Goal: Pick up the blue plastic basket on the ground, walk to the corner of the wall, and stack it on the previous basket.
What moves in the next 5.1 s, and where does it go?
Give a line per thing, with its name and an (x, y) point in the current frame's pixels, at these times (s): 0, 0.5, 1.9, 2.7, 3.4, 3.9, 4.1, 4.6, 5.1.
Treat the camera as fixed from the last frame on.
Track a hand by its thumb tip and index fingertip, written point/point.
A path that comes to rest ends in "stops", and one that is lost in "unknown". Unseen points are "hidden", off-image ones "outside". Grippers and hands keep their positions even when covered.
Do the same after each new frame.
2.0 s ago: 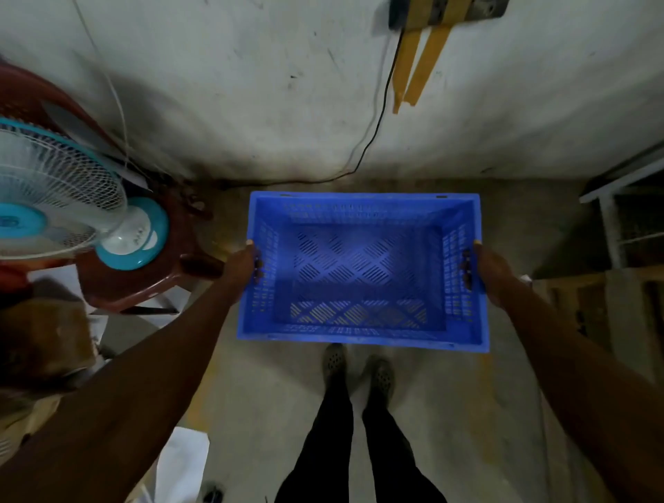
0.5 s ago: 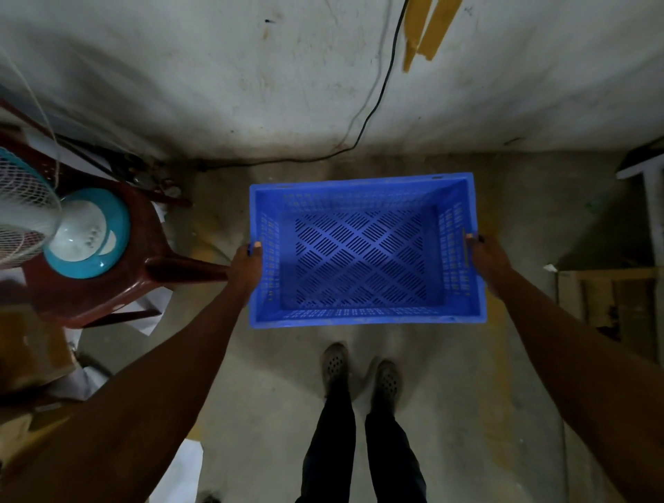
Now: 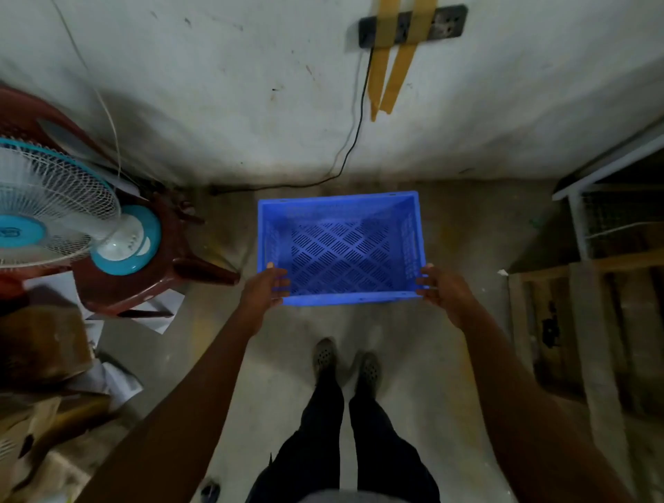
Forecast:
left hand: (273, 266)/(286, 277) (280, 288)/(297, 298) outside outside outside outside outside outside outside
right hand: (426, 268)/(420, 273) (483, 326)/(466, 329) outside outside outside outside outside outside outside

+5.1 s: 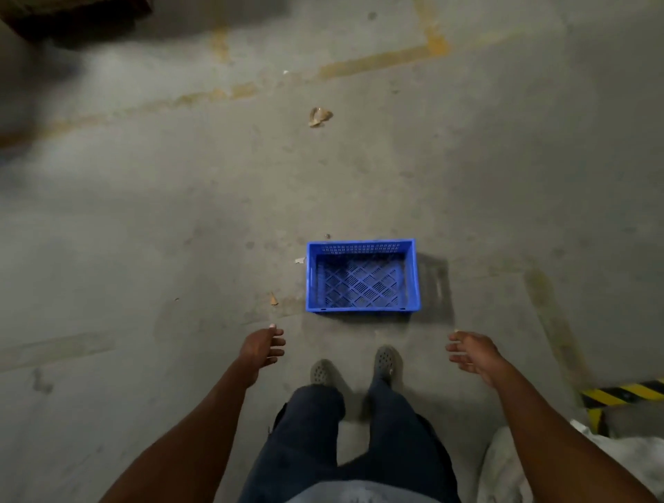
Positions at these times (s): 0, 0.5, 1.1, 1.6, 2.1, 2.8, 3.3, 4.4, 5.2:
blue plastic basket: (362, 276) (362, 276) (366, 279) (367, 280) (374, 253) (345, 255) (258, 323) outside outside
left hand: (275, 328)/(284, 337) (301, 272)/(305, 280) (306, 263)/(311, 276) (308, 261)/(313, 272) (284, 223)/(294, 242) (194, 234)/(216, 252) (55, 424)/(106, 412) outside outside
right hand: (454, 335)/(449, 341) (418, 268)/(415, 276) (414, 259)/(411, 270) (420, 255)/(415, 269) (457, 217)/(453, 239) (476, 190)/(466, 219) (324, 196)/(335, 225) outside outside

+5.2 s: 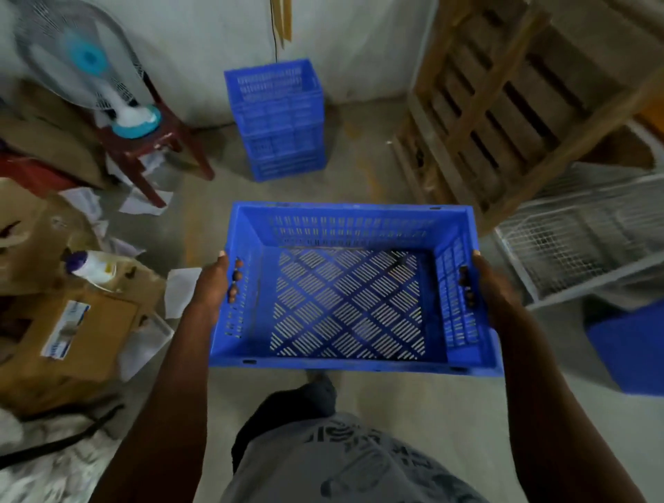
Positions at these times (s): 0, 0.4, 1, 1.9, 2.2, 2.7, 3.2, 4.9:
blue plastic basket: (354, 289) (322, 188) (320, 99) (270, 36) (268, 33) (268, 46) stops
left hand: (223, 250)/(242, 267) (207, 155)/(225, 173) (231, 87)/(243, 104) (198, 30)/(209, 41) (203, 28)/(212, 38) (212, 44)/(219, 49) (215, 44)/(223, 56) (223, 56)/(215, 45)
right hand: (475, 251)/(462, 274) (423, 153)/(413, 174) (388, 64)/(382, 79) (323, 11)/(320, 23) (316, 10)/(313, 21) (311, 30)/(308, 37) (311, 30)/(308, 37) (316, 50)/(316, 34)

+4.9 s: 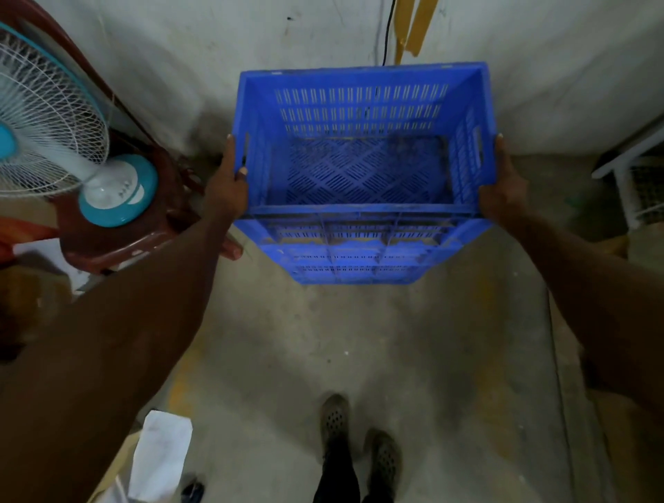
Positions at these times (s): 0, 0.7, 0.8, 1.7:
right hand: (487, 187)/(504, 138) (484, 188)/(499, 135) (490, 179)/(504, 127) (466, 190)/(498, 139)

